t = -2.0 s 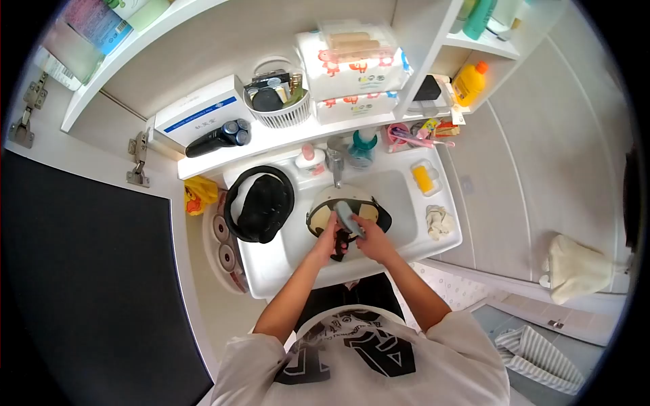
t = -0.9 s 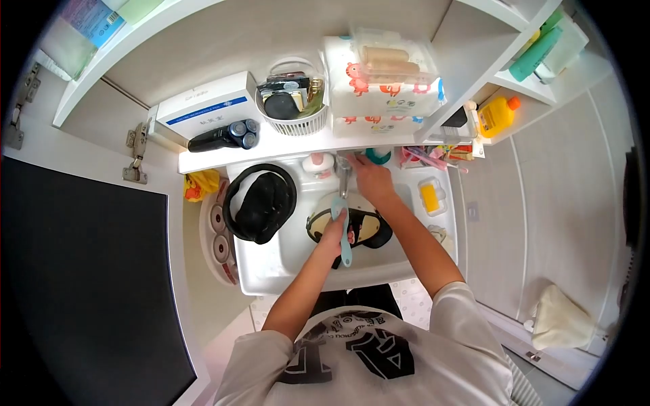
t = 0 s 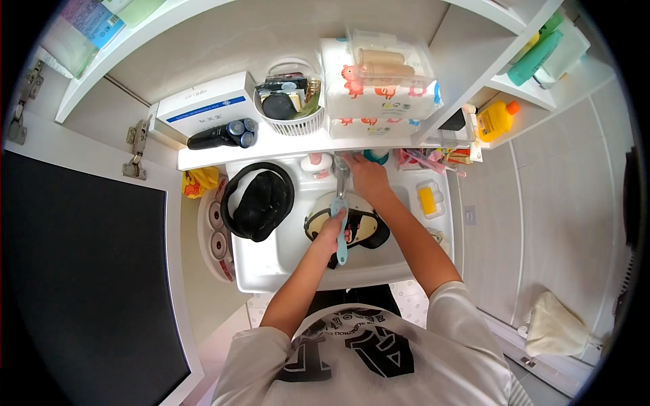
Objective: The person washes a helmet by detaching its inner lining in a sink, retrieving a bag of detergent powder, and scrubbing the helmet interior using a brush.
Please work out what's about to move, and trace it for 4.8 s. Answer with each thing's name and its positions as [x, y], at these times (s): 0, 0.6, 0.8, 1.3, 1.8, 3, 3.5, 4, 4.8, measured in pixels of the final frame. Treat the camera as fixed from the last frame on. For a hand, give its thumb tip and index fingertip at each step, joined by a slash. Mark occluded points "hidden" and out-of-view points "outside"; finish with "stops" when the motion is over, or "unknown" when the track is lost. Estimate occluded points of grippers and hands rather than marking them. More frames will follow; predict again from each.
light blue scrub brush: [340, 229] [327, 233] [326, 233] [275, 255] [268, 250] [299, 238] stops
left hand: [345, 209]/[351, 217] [326, 214]/[337, 222] [330, 220]/[331, 219] [279, 258]/[273, 241] [273, 257]/[264, 241] [345, 207]/[350, 215] [333, 203]/[331, 201] [338, 207]/[338, 204] [339, 224]/[340, 213]
right hand: [358, 173]/[347, 155] [362, 218]/[368, 212] [345, 218]/[337, 222] [341, 217]/[338, 222] [338, 217]/[331, 214] [359, 215]/[369, 210] [348, 215]/[350, 206] [342, 211]/[347, 200] [345, 267]/[343, 255]

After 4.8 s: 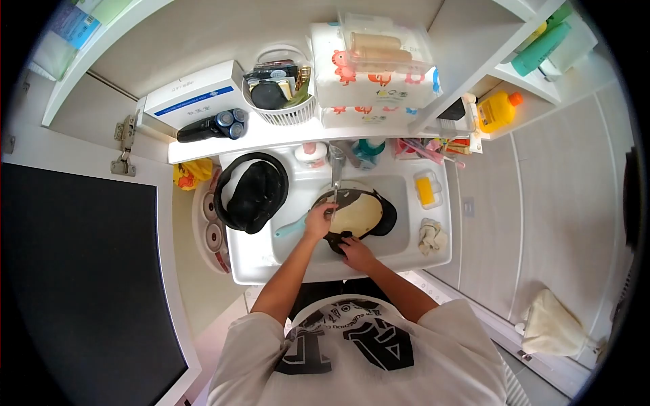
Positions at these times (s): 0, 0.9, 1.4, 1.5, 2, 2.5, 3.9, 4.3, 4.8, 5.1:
white helmet with black trim: [352, 213] [344, 217] [340, 215] [341, 214] [337, 221] [332, 223] [325, 215] [326, 211] stops
left hand: [334, 215]/[335, 204] [330, 203]/[327, 205] [333, 213]/[325, 195] [340, 222]/[329, 198] [338, 208]/[331, 206] [319, 195]/[316, 205] [313, 210]/[307, 198] [319, 209]/[318, 193] [305, 213]/[299, 200] [295, 209]/[297, 200]
right hand: [341, 258]/[339, 246] [344, 192]/[342, 199] [330, 197]/[336, 205] [332, 197]/[339, 206] [344, 201]/[346, 196] [345, 212]/[349, 194] [349, 204]/[356, 195] [325, 222]/[329, 202] [333, 201]/[336, 186] [306, 232]/[300, 216]

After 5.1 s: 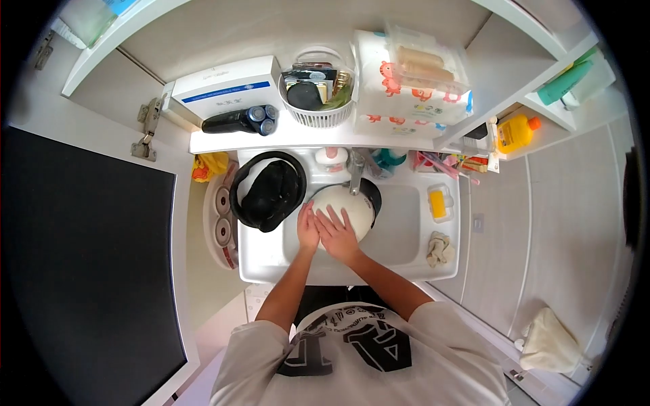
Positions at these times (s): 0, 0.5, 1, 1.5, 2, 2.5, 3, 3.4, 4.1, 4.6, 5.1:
white helmet with black trim: [341, 214] [338, 216] [343, 218] [342, 221] [337, 224] [337, 220] [339, 217] [349, 222] [373, 237] [382, 237] [389, 236]
left hand: [310, 211]/[313, 202] [310, 211]/[312, 203] [309, 212]/[310, 203] [331, 203]/[325, 189] [329, 213]/[325, 197] [356, 213]/[348, 189] [340, 227]/[346, 199] [343, 228]/[352, 205] [333, 221]/[337, 216] [336, 223]/[343, 226] [346, 209]/[349, 220]
right hand: [320, 235]/[316, 219] [344, 219]/[352, 202] [377, 200]/[385, 206] [369, 220]/[373, 221] [360, 213]/[357, 213] [359, 211]/[356, 207] [367, 214]/[365, 206] [369, 233]/[381, 227] [409, 239]/[411, 233] [422, 232]/[422, 222] [429, 235]/[432, 220]

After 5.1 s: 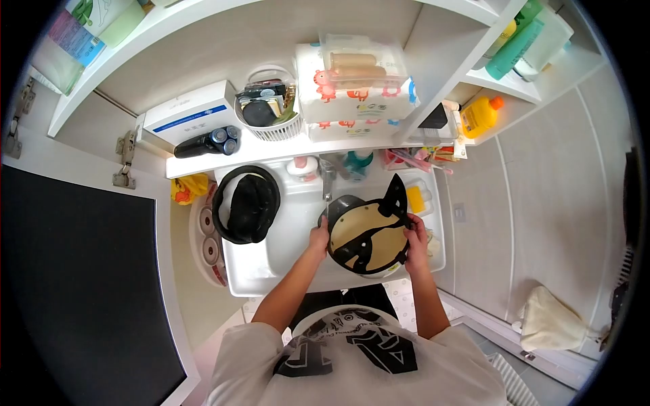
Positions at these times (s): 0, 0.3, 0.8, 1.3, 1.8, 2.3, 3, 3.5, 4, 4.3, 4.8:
left hand: [323, 216]/[328, 226] [329, 218]/[332, 225] [329, 229]/[331, 220] [329, 225]/[328, 228] [332, 214]/[321, 228] [327, 224]/[331, 216] [330, 217]/[335, 216] [309, 206]/[322, 209] [323, 218]/[326, 224] [325, 213]/[327, 220] [330, 226]/[329, 219]
right hand: [405, 231]/[407, 215] [407, 231]/[408, 214] [413, 228]/[410, 216] [413, 224]/[406, 213] [405, 219]/[397, 208] [402, 217]/[393, 208] [400, 218]/[388, 208] [397, 214]/[385, 206] [401, 221]/[398, 207] [402, 231]/[403, 213] [400, 230]/[401, 214]

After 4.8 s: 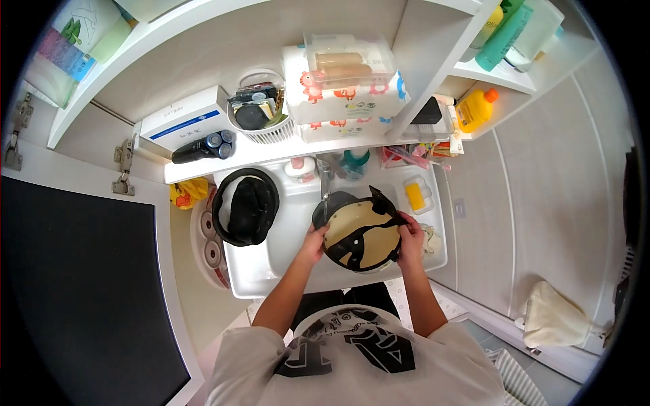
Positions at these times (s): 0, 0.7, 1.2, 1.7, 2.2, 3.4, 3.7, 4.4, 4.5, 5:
white helmet with black trim: [360, 232] [347, 230] [336, 235] [335, 239] [331, 235] [346, 238] [348, 238] [347, 241] [350, 241] [360, 238]
left hand: [329, 226]/[328, 219] [316, 232]/[316, 221] [308, 231]/[303, 226] [310, 229]/[297, 211] [306, 228]/[292, 218] [308, 222]/[312, 221] [309, 224]/[323, 225] [310, 221]/[324, 222] [313, 220]/[329, 220] [324, 223]/[337, 224]
right hand: [399, 228]/[399, 212] [342, 251]/[344, 232] [335, 262]/[339, 251] [336, 220]/[342, 225] [332, 207]/[338, 218] [361, 202]/[360, 214] [368, 206]/[363, 216] [371, 211]/[361, 214] [375, 211]/[363, 212] [392, 212]/[379, 216]

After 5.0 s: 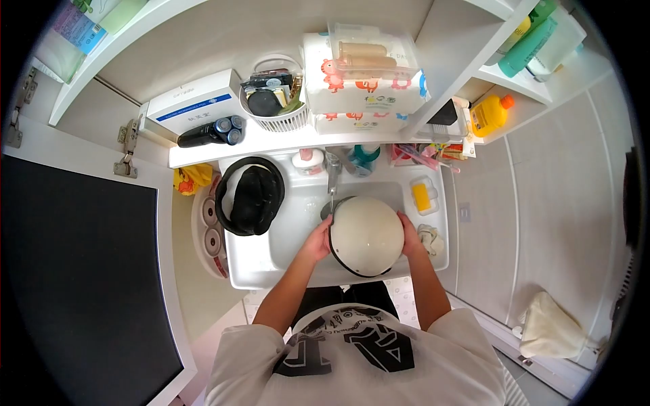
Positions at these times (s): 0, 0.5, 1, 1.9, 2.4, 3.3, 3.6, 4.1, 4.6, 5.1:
white helmet with black trim: [365, 235] [346, 226] [330, 221] [322, 217] [320, 212] [326, 216] [326, 219] [327, 216] [320, 217] [319, 218]
left hand: [329, 217]/[342, 219] [307, 210]/[323, 208] [293, 218]/[308, 211] [287, 213]/[304, 208] [285, 213]/[301, 201] [330, 217]/[334, 218] [324, 204]/[328, 208] [330, 199]/[336, 205] [324, 198]/[328, 198] [322, 193]/[328, 204]
right hand: [398, 211]/[384, 214] [376, 205]/[374, 201] [318, 224]/[321, 203] [339, 194]/[339, 191] [346, 228]/[349, 226] [334, 224]/[333, 215] [332, 214]/[331, 206] [341, 199]/[340, 202] [332, 203]/[328, 194] [335, 213]/[332, 206]

